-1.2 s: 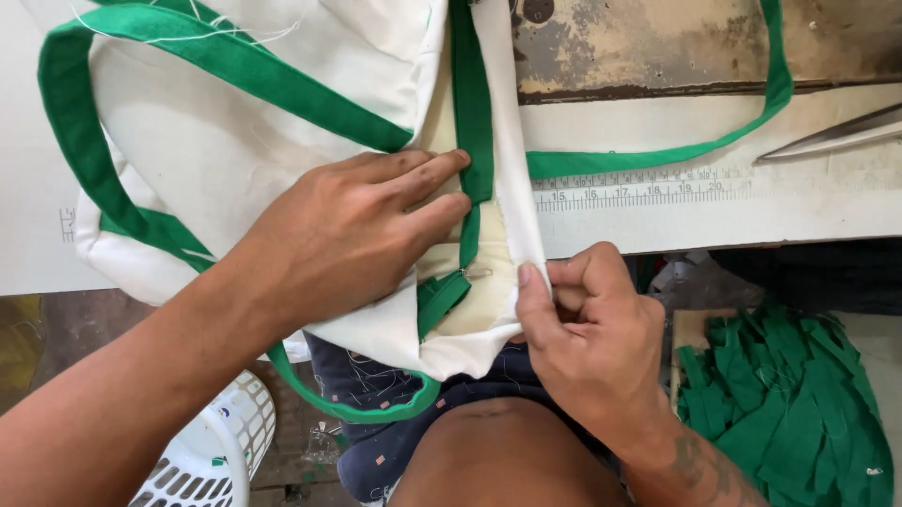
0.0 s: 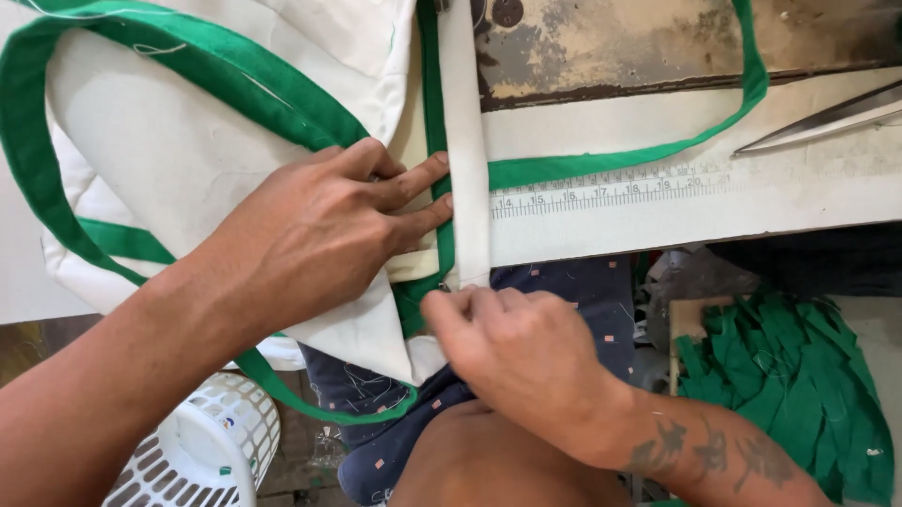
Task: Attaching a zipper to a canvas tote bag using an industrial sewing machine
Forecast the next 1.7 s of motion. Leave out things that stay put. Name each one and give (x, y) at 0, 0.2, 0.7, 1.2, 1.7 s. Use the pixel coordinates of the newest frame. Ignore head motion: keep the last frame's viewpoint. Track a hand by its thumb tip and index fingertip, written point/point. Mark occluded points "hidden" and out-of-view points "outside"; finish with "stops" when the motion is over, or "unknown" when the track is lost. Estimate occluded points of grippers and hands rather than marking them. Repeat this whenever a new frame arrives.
left hand: (395, 230)/(444, 205) (400, 237)/(455, 187) (408, 231)/(456, 180) (417, 236)/(468, 176) (447, 168)/(430, 95)
right hand: (472, 304)/(469, 319) (502, 307)/(518, 327) (482, 307)/(486, 312) (472, 204)/(452, 102) (474, 211)/(461, 97)

